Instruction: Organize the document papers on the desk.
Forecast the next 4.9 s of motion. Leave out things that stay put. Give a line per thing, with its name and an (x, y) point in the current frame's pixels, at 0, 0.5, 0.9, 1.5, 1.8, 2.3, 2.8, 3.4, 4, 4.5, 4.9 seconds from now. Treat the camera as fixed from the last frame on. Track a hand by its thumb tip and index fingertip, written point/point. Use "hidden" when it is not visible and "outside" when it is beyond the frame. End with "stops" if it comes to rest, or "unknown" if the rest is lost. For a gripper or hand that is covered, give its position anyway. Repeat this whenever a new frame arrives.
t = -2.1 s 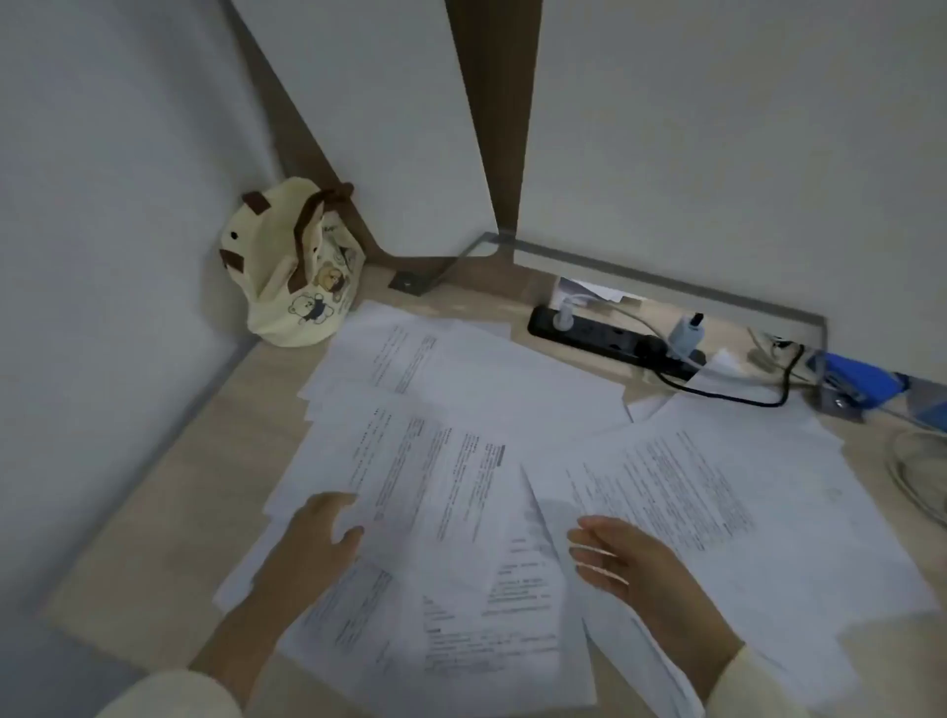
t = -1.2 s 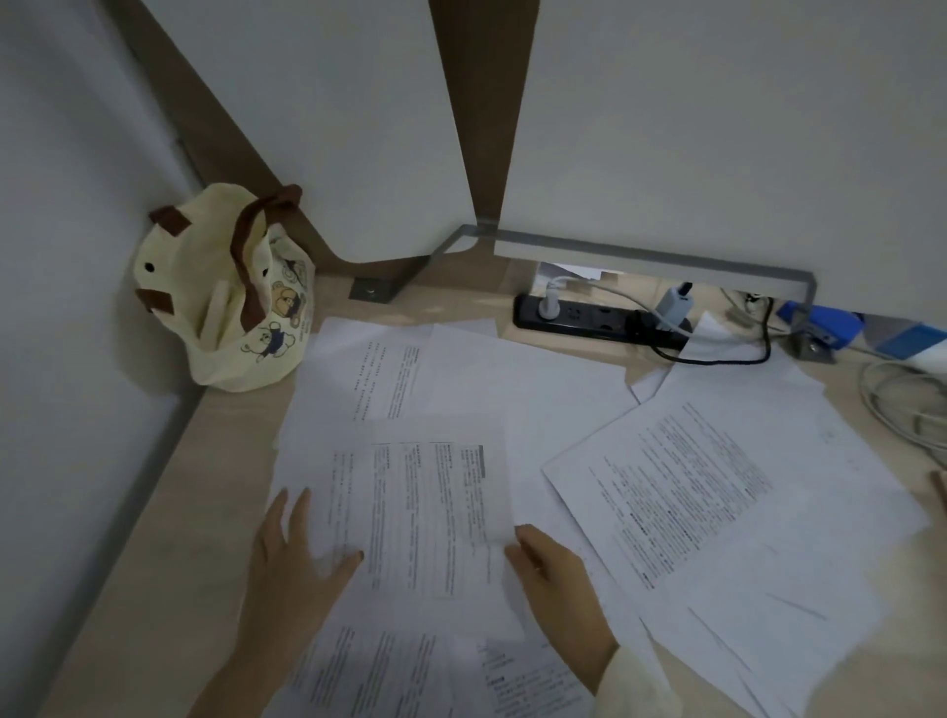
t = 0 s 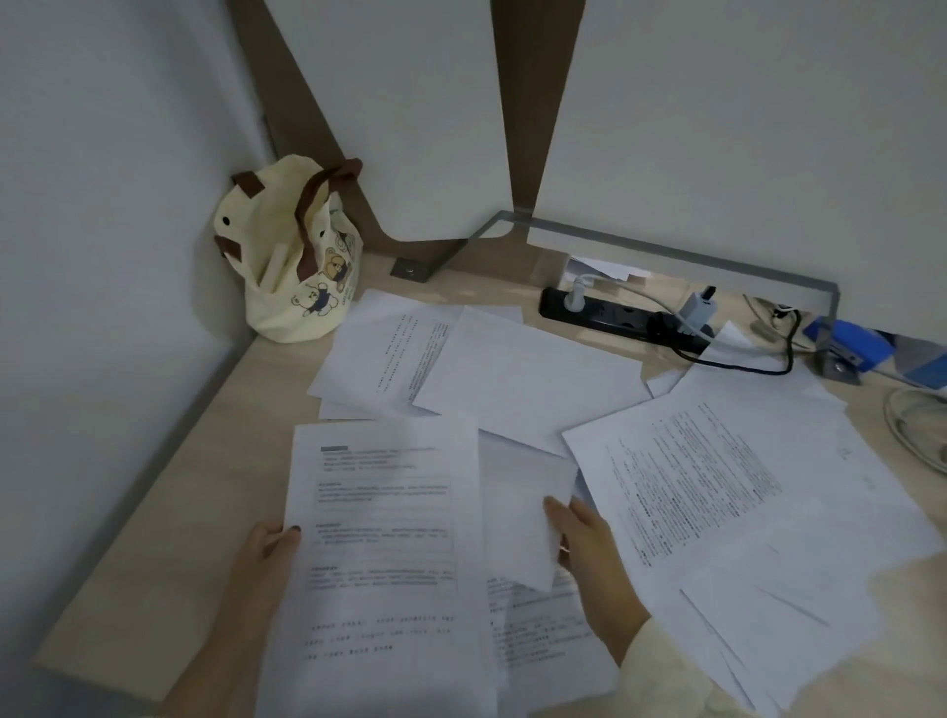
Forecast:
printed sheet with text boxes: (385, 570) (378, 590) (378, 587) (401, 542) (381, 597) hidden hidden hidden hidden hidden hidden
densely printed sheet: (511, 511) (507, 511) (543, 444) (589, 501) (488, 529) (407, 551) (225, 672) outside (217, 670) (381, 584) (330, 626)
printed sheet with text boxes: hidden hidden hidden hidden hidden hidden (409, 557) (397, 544) (472, 410) (549, 464) (452, 558)
left hand: (299, 530)/(302, 532) (295, 568)/(288, 517) (269, 572)/(293, 522) (315, 503)/(335, 473) (344, 459)/(375, 457) (324, 500)/(330, 502) (112, 661)/(118, 663) outside (130, 621)/(158, 572) (290, 559)/(298, 531) (288, 547)/(315, 544)
right hand: (542, 503)/(528, 502) (592, 511)/(569, 514) (669, 386)/(660, 434) (621, 406)/(576, 415) (561, 436)/(527, 442) (499, 446)/(498, 467) (384, 533)/(400, 470) (397, 458)/(412, 464) (515, 337)/(488, 341) (588, 397)/(555, 407) (477, 460)/(470, 480)

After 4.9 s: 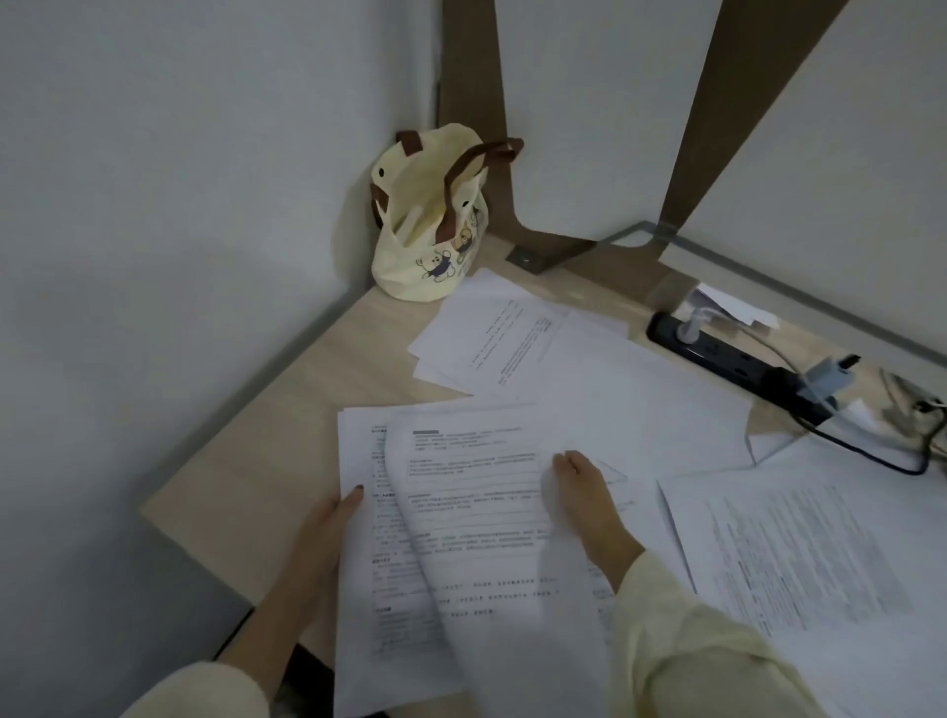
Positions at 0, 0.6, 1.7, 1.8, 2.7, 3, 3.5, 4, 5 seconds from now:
printed sheet with text boxes: (496, 548) (443, 539) (418, 563) (420, 564) (344, 568) hidden hidden hidden hidden
densely printed sheet: (588, 577) (588, 577) (583, 582) (592, 583) (463, 562) (418, 551) (387, 522) (387, 528) (359, 511)
printed sheet with text boxes: (503, 338) (503, 338) (503, 338) (503, 338) (503, 338) (503, 338) (503, 338) (495, 321) (463, 461)
printed sheet with text boxes: (432, 373) (432, 373) (432, 373) (432, 373) (432, 373) (432, 373) (432, 373) (432, 373) (497, 362)
left hand: (369, 485)/(390, 490) (368, 474)/(380, 489) (356, 515)/(358, 508) (353, 518)/(357, 512) (341, 497)/(347, 502) (349, 502)/(342, 487) (317, 461)/(308, 442) stops
right hand: (558, 460)/(547, 478) (526, 447)/(523, 465) (645, 560)/(650, 553) (653, 545)/(653, 541) (541, 534)/(529, 529) (507, 494)/(502, 495) (488, 401)/(495, 358) (496, 421)/(490, 385) (534, 514)/(520, 511)

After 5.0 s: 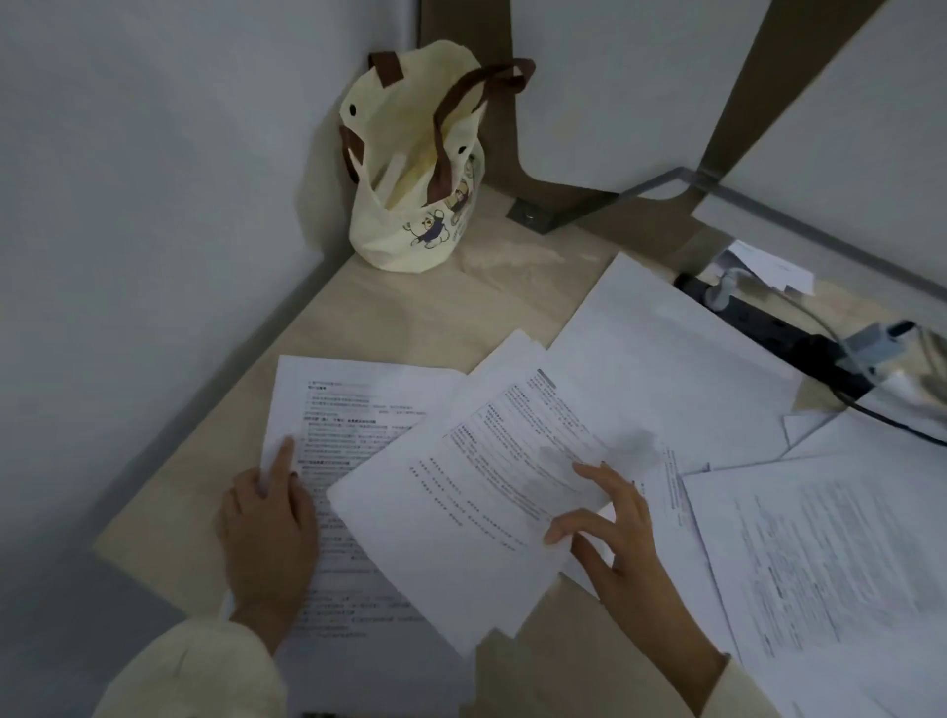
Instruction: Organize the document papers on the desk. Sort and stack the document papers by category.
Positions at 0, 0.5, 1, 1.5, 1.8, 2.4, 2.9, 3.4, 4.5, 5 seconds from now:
densely printed sheet: (355, 511) (390, 547) (356, 595) hidden hidden hidden hidden hidden hidden hidden
printed sheet with text boxes: (481, 489) (557, 532) (506, 583) (493, 572) (561, 570) (446, 562) (470, 444) (486, 429) (339, 481) (323, 460)
printed sheet with text boxes: (511, 352) (531, 391) (483, 461) (438, 527) (413, 564) hidden hidden hidden hidden hidden
left hand: (298, 480)/(288, 445) (316, 503)/(329, 473) (378, 501)/(396, 529) (361, 518)/(371, 527) (345, 509)/(354, 510) (363, 518)/(368, 510) (377, 452)/(388, 451) (383, 463)/(378, 417) (381, 509)/(370, 465) (463, 459)/(451, 428)
right hand: (561, 532)/(546, 534) (674, 571)/(648, 549) (609, 605)/(594, 547) (607, 573)/(617, 609) (664, 571)/(664, 604) (559, 558)/(549, 568) (545, 495)/(553, 439) (569, 508)/(566, 458) (463, 525)/(445, 523) (707, 533)/(728, 525)

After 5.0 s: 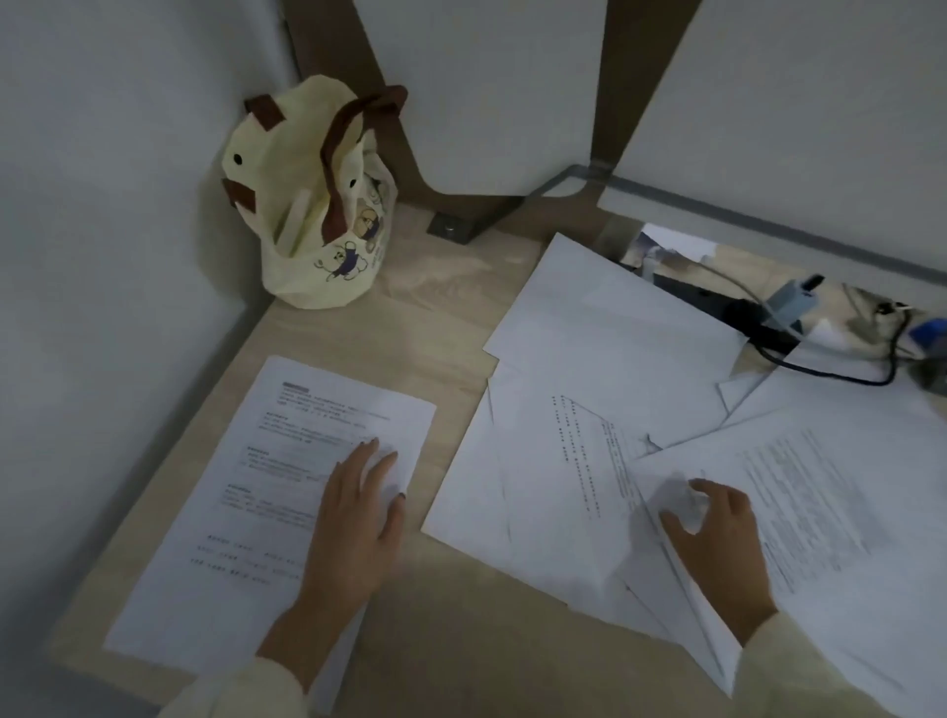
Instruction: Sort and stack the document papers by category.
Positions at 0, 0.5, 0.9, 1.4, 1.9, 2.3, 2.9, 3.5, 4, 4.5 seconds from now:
printed sheet with text boxes: (274, 511) (291, 500) stops
densely printed sheet: (784, 511) (792, 511) (731, 538) (647, 516) (622, 593) (625, 592) (626, 605) (595, 543) (607, 625) hidden
densely printed sheet: hidden (868, 449) (868, 449) (868, 449) (868, 449) (872, 470) (944, 682) (733, 659) (762, 683) (635, 609)
densely printed sheet: hidden hidden hidden hidden hidden hidden hidden outside outside (907, 528)
left hand: (403, 489)/(394, 457) (590, 534)/(610, 521) (705, 704)/(671, 543) (580, 557)/(578, 534) (569, 529)/(549, 509) (578, 592)/(575, 571) (593, 605)/(590, 575) (578, 624)/(589, 594) (618, 602)/(635, 602) (550, 549)/(545, 551)
right hand: (656, 514)/(677, 502) (731, 547)/(720, 520) (721, 547)/(697, 533) (837, 583)/(816, 565) (798, 579)/(811, 527) (849, 570)/(849, 572) outside (934, 646)/(892, 622) (853, 533)/(806, 490) (799, 519)/(775, 470)

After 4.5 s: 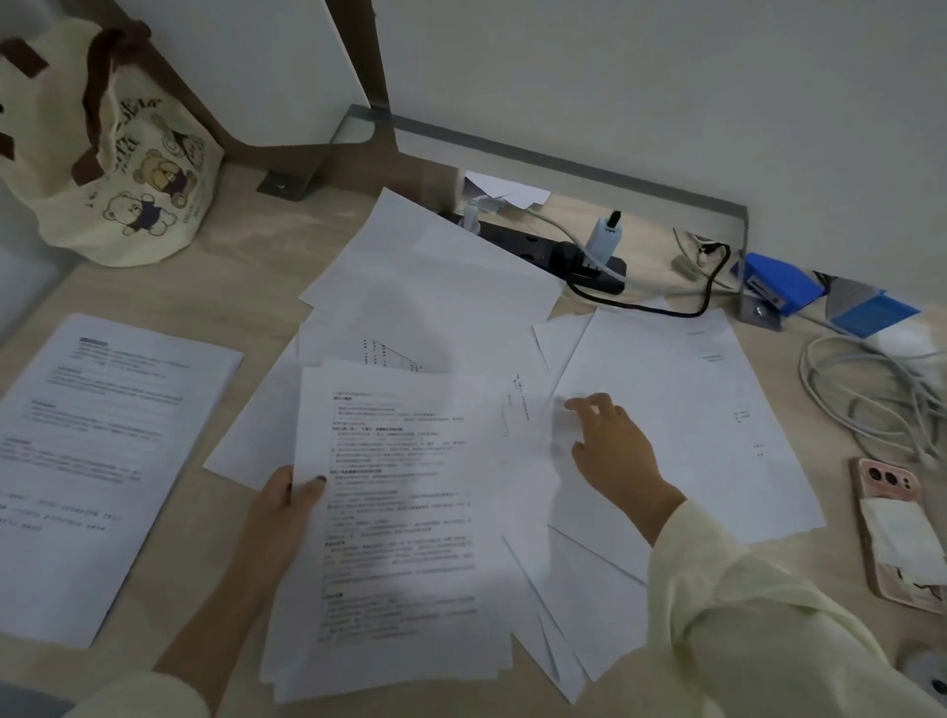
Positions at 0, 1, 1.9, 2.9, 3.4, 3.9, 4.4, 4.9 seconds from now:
densely printed sheet: (400, 526) (394, 518) (415, 540) hidden hidden hidden hidden hidden
densely printed sheet: (651, 429) (639, 442) (661, 418) (420, 540) (400, 535) (403, 536) (387, 547) (391, 557)
densely printed sheet: hidden hidden hidden (640, 496) (606, 496) (613, 508) (615, 519) (626, 537)
left hand: (324, 477)/(328, 481) (321, 477)/(326, 468) (333, 495)/(344, 474) (341, 512)/(343, 487) (314, 515)/(318, 498) (312, 527)/(318, 505) (295, 536)/(305, 512) (293, 543)/(307, 520)
right hand: (583, 437)/(569, 395) (663, 369)/(657, 366) (761, 321)/(751, 348) (449, 482)/(439, 481) (670, 668)/(648, 528) (687, 617)/(642, 540) (676, 673)/(632, 561) (586, 515)/(576, 453)

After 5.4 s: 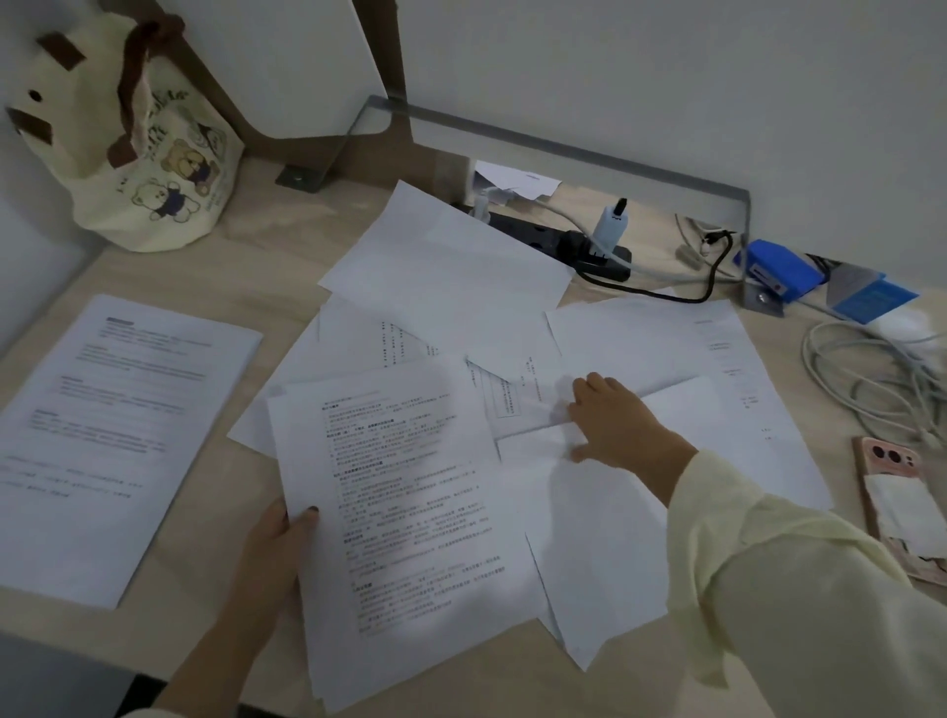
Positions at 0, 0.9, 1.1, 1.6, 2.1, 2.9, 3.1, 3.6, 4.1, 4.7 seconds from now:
densely printed sheet: (407, 518) (388, 520) (391, 529) (375, 544) hidden hidden hidden hidden hidden hidden
densely printed sheet: (614, 496) (578, 510) (559, 515) (542, 506) (424, 538) (370, 485) (378, 477) (391, 538) hidden hidden
densely printed sheet: (447, 274) (447, 274) (447, 274) (447, 274) (447, 274) (441, 264) (401, 249) (459, 413) (389, 454) (388, 481)
left hand: (314, 507)/(321, 485) (316, 515)/(325, 499) (319, 519)/(329, 502) (320, 528)/(326, 509) (342, 521)/(345, 497) (297, 493)/(311, 483) (302, 482)/(316, 472) (315, 470)/(328, 467) (313, 461)/(323, 456) (315, 476)/(318, 454)
right hand: (568, 438)/(571, 400) (482, 561)/(495, 510) (594, 458)/(608, 426) (607, 461)/(607, 473) (484, 494)/(489, 506) (503, 349)/(505, 349) (482, 305)/(477, 306) (592, 379)/(582, 386) (527, 480)/(524, 485) (547, 407)/(583, 398)

